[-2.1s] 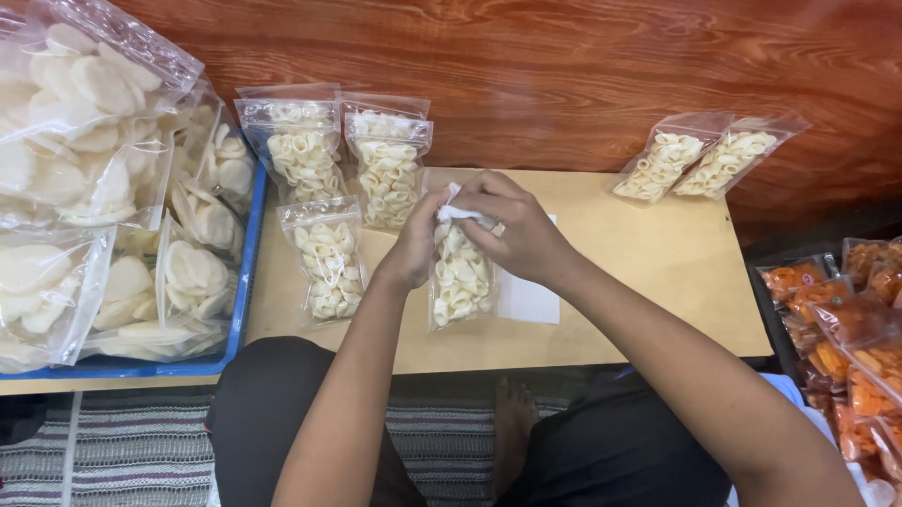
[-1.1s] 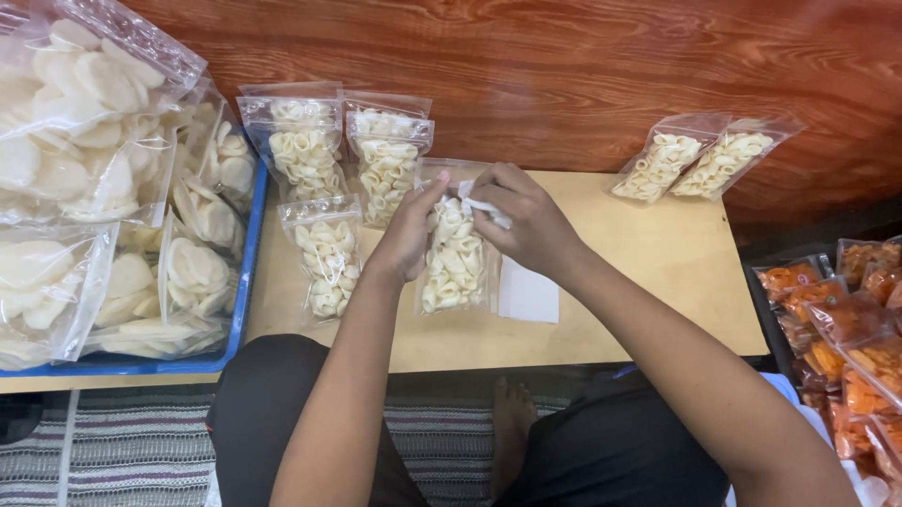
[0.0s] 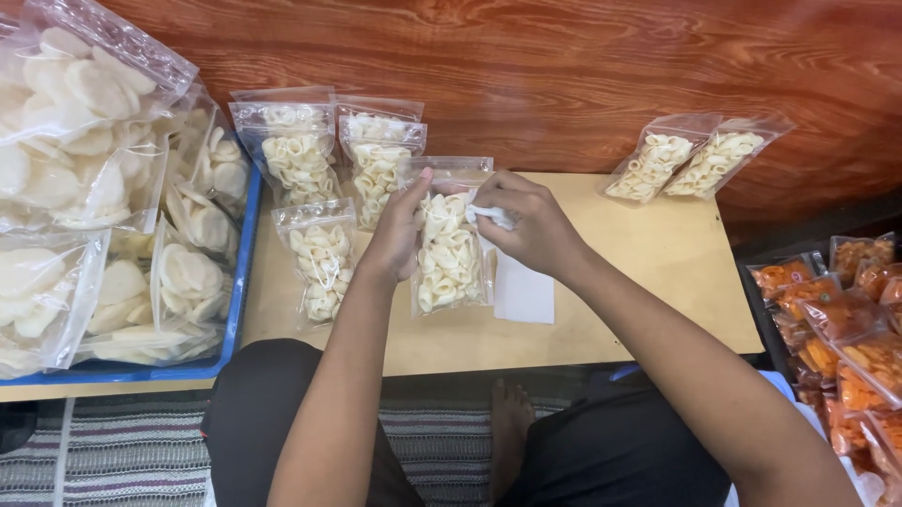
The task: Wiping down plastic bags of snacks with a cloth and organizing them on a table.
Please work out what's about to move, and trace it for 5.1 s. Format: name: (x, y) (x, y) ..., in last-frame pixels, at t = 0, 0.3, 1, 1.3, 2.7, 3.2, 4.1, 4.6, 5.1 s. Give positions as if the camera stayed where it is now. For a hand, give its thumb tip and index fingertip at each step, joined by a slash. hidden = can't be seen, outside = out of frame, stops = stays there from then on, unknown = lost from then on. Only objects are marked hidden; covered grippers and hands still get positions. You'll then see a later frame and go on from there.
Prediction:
clear zip bag of ring snacks: (451, 242) (449, 237) (446, 220) (445, 216) (430, 213) (448, 235) (442, 226) (446, 231) (452, 260)
crumpled white wiping cloth: (489, 215) (481, 236) (423, 281) (421, 282) (489, 257) (484, 233) (484, 240) (455, 256) (452, 221)
left hand: (421, 172)/(450, 191) (424, 163)/(431, 176) (410, 163)/(414, 181) (408, 156)/(416, 174) (379, 153)/(420, 164) (414, 164)/(433, 177) (404, 153)/(416, 171) (409, 172)/(423, 183) (445, 188)/(451, 204)
right hand: (479, 214)/(474, 217) (472, 239)/(463, 236) (438, 287)/(422, 281) (439, 286)/(434, 288) (473, 254)/(473, 262) (468, 225)/(462, 227) (467, 238)/(461, 242) (459, 261)/(452, 266) (461, 233)/(449, 234)

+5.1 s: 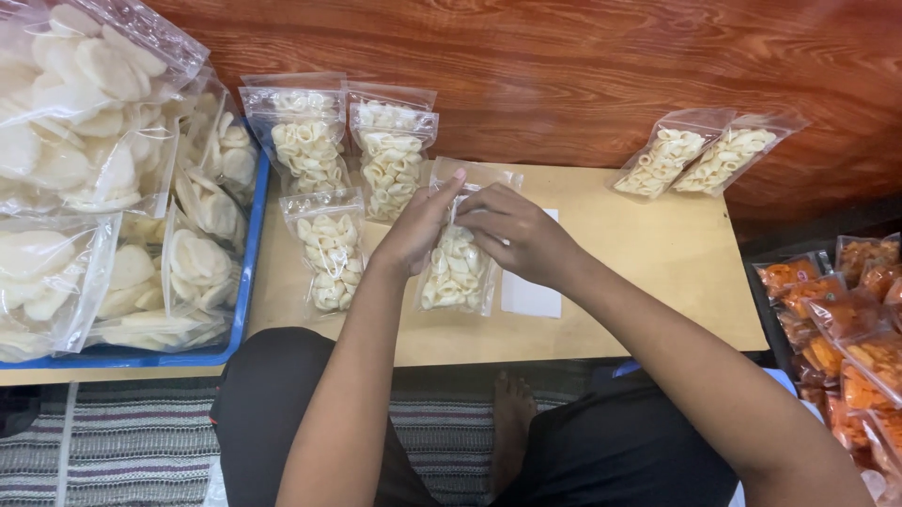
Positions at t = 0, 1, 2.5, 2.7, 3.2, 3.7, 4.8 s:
clear zip bag of ring snacks: (458, 253) (445, 213) (459, 262) (462, 256) (453, 240) (461, 252) (504, 215)
crumpled white wiping cloth: (462, 214) (495, 237) (455, 205) (480, 209) (520, 202) (526, 208) (575, 195)
left hand: (453, 181)/(458, 197) (404, 146)/(448, 159) (443, 165)/(454, 188) (441, 160)/(458, 187) (417, 142)/(461, 178) (441, 157)/(447, 172) (497, 252)/(519, 197)
right hand: (471, 226)/(459, 227) (479, 237)/(474, 242) (466, 219)/(450, 218) (482, 211)/(472, 212) (515, 200)/(506, 205) (502, 195)/(499, 199) (548, 175)/(551, 161)

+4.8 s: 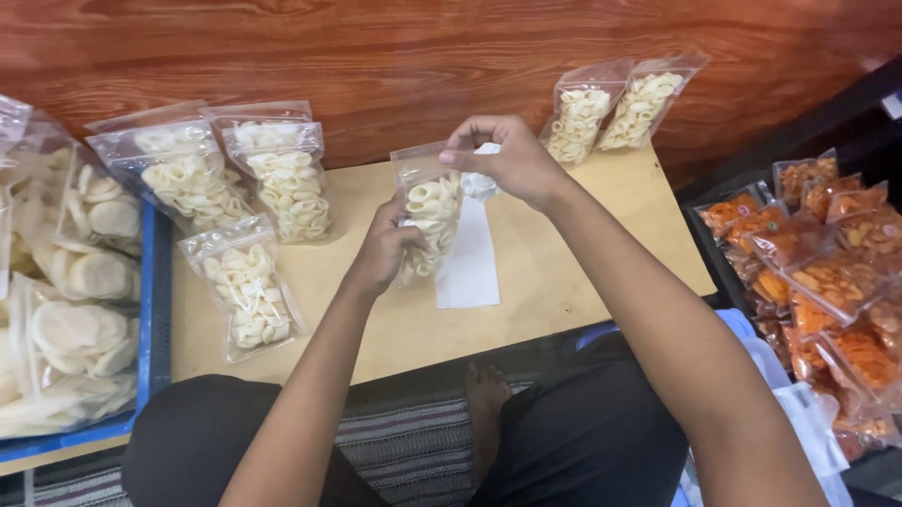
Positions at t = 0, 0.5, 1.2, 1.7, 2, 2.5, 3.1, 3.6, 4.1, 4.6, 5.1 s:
clear zip bag of ring snacks: (430, 208) (515, 159) (593, 130) (585, 131) (586, 132) (582, 133) (585, 141) stops
clear zip bag of ring snacks: (247, 289) (247, 289) (247, 289) (247, 289) (247, 289) (247, 289) (247, 289) (247, 289) (236, 285) (306, 254) (387, 226)
crumpled white wiping cloth: (479, 177) (570, 146) (598, 168) (591, 181) (592, 182) (592, 185) (585, 207) (379, 256) (357, 267) (357, 186) (427, 174)
left hand: (421, 250)/(435, 188) (522, 198)/(509, 175) (580, 173)/(568, 137) (577, 166)/(559, 127) (577, 173)/(553, 131) (570, 186)/(543, 133) (526, 192)/(517, 138) (272, 257)/(216, 231) (270, 282)/(181, 269) (340, 266)/(269, 234) (429, 246)/(364, 195)
right hand: (445, 162)/(447, 147) (530, 135)/(568, 100) (567, 150)/(611, 126) (560, 160)/(600, 137) (562, 161)/(602, 136) (563, 164)/(603, 137) (543, 182)/(576, 177) (334, 258)/(351, 241) (316, 271)/(332, 253) (339, 155)/(342, 172) (423, 175)/(432, 151)

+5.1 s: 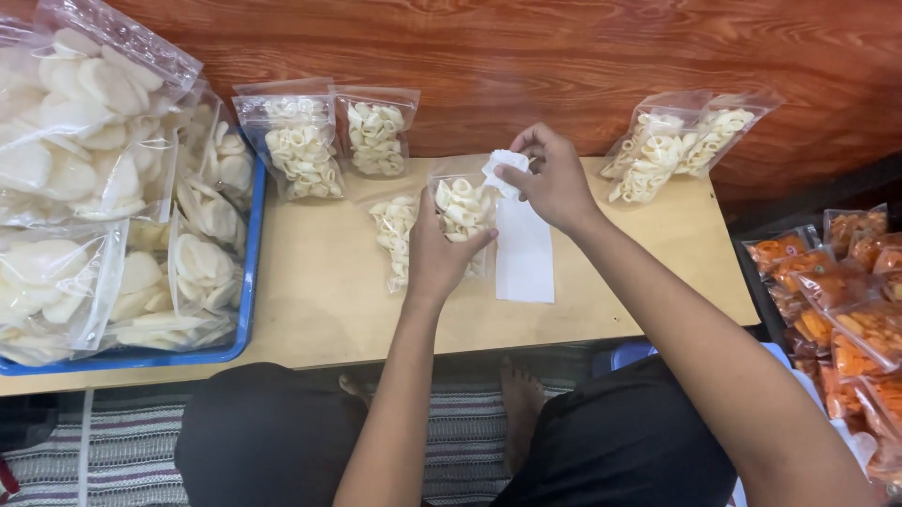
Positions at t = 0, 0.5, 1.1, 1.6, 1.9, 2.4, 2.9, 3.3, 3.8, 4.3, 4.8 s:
clear zip bag of ring snacks: (464, 214) (470, 220) (477, 229) (472, 233) (470, 243) (468, 251) (464, 261) (460, 244) (466, 251) (459, 255) (453, 236)
crumpled white wiping cloth: (505, 172) (501, 179) (507, 192) (505, 185) (462, 201) (471, 194) (458, 203) (496, 197) (488, 199) (450, 218) (437, 239)
left hand: (499, 238)/(444, 183) (493, 245)/(463, 182) (497, 254)/(477, 189) (496, 260)/(477, 207) (485, 269)/(462, 201) (496, 262)/(475, 200) (421, 198)/(460, 202) (405, 182)/(471, 170) (426, 199)/(462, 202) (419, 183)/(461, 178) (401, 184)/(433, 188)
right hand: (501, 173)/(512, 152) (498, 188)/(499, 175) (508, 202)/(509, 193) (498, 193)/(507, 185) (465, 206)/(466, 192) (469, 206)/(466, 191) (472, 223)/(452, 213) (501, 203)/(484, 195) (492, 207)/(475, 199) (460, 239)/(444, 232) (449, 265)/(452, 266)

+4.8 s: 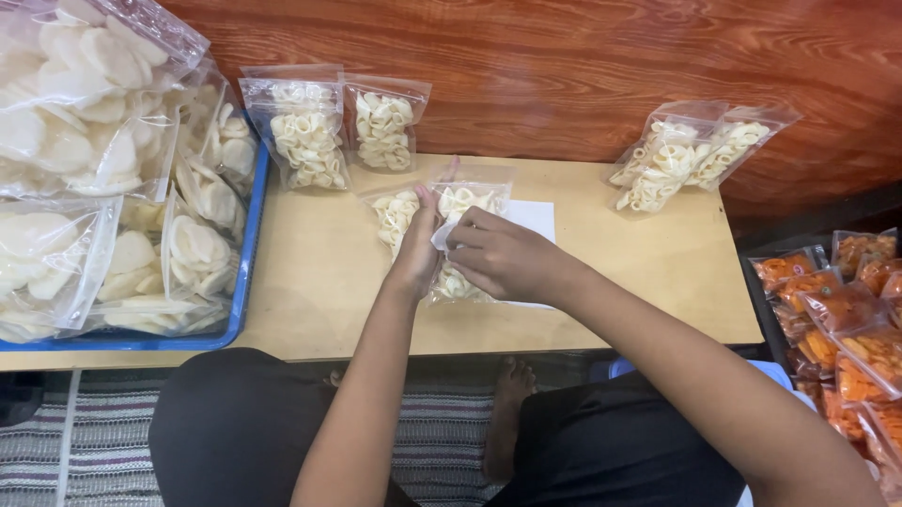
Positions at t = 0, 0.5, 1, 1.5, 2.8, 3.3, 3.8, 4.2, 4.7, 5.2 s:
clear zip bag of ring snacks: (462, 234) (449, 217) (457, 226) (468, 253) (472, 259) (470, 249) (466, 244) (469, 244) (471, 245) (466, 238)
crumpled white wiping cloth: (445, 235) (433, 264) (441, 235) (492, 212) (467, 196) (482, 199) (498, 202) (492, 199) (501, 200) (512, 199)
left hand: (413, 177)/(443, 183) (385, 168)/(419, 175) (395, 154)/(431, 168) (430, 185)/(466, 200) (439, 199)/(481, 213) (434, 191)/(481, 202) (431, 182)/(485, 200) (431, 192)/(477, 203) (434, 191)/(479, 205) (425, 171)/(473, 189)
right hand: (456, 263)/(459, 264) (442, 287)/(449, 283) (449, 255)/(456, 253) (479, 213)/(475, 209) (468, 218)/(461, 205) (479, 210)/(470, 202) (491, 207)/(488, 198) (486, 205)/(479, 197) (491, 204)/(486, 195) (505, 202)/(501, 193)

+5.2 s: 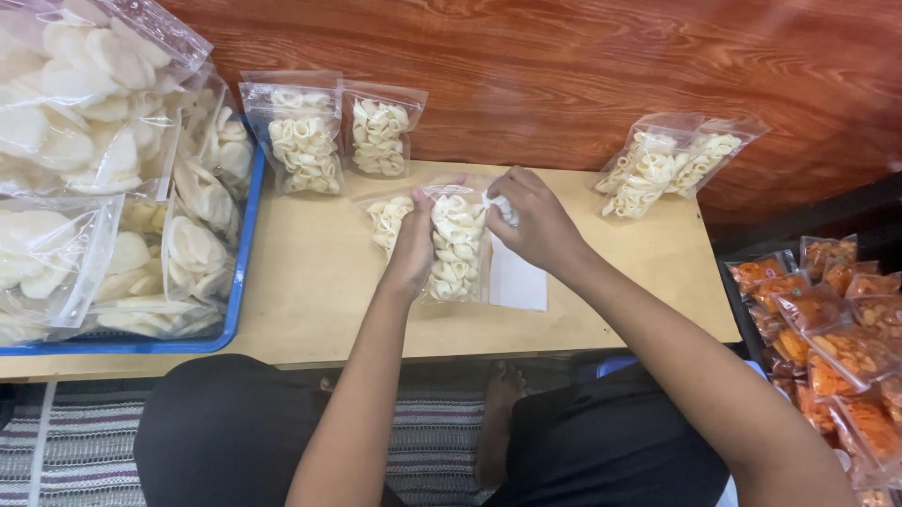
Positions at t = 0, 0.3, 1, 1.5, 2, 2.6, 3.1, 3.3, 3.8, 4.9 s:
clear zip bag of ring snacks: (457, 244) (461, 246) (449, 243) (446, 241) (442, 239) (439, 233) (433, 230) (435, 233) (433, 228) (457, 227)
crumpled white wiping cloth: (500, 206) (498, 206) (479, 236) (461, 239) (456, 242) (478, 282) (445, 292) (479, 279) (477, 297) (507, 221)
left hand: (418, 178)/(463, 197) (418, 190)/(465, 200) (438, 217)/(440, 214) (439, 215)/(437, 212) (433, 209)/(423, 215) (428, 199)/(428, 206) (416, 200)/(424, 206) (418, 200)/(421, 211) (415, 204)/(422, 210) (436, 198)/(429, 190)
right hand: (494, 209)/(490, 200) (489, 209)/(483, 201) (474, 242)/(466, 235) (465, 251)/(454, 244) (459, 253)/(451, 249) (454, 275)/(449, 274) (453, 296)/(451, 301) (462, 269)/(459, 273) (455, 284)/(454, 292) (469, 231)/(478, 211)

